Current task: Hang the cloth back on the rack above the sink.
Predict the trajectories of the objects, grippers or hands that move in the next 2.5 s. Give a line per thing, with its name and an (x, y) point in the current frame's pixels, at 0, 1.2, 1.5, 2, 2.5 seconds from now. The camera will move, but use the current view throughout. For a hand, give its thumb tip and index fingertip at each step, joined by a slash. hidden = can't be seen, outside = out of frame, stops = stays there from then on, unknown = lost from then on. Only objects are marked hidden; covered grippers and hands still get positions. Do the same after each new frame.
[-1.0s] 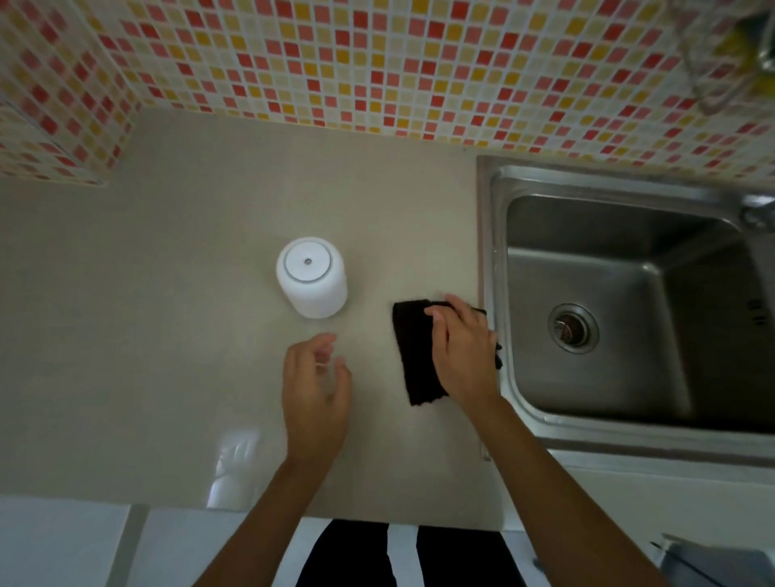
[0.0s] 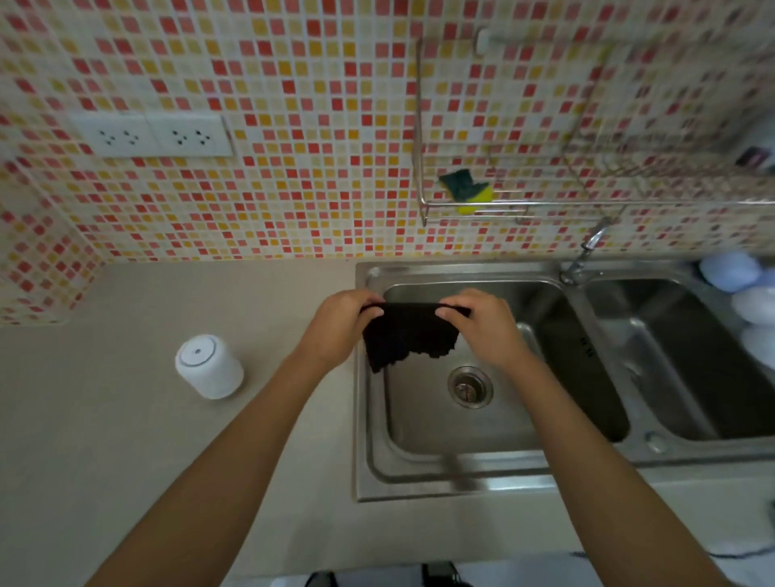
black cloth: (409, 332) (534, 187) (530, 189) (524, 187) (524, 188)
left hand: (380, 308)/(384, 303) (513, 153)/(508, 150) (515, 155)/(509, 143) (505, 174)/(482, 153) (491, 179)/(471, 171)
right hand: (440, 311)/(436, 307) (557, 151)/(550, 157) (558, 156)/(559, 144) (534, 190)/(533, 165) (540, 191)/(525, 179)

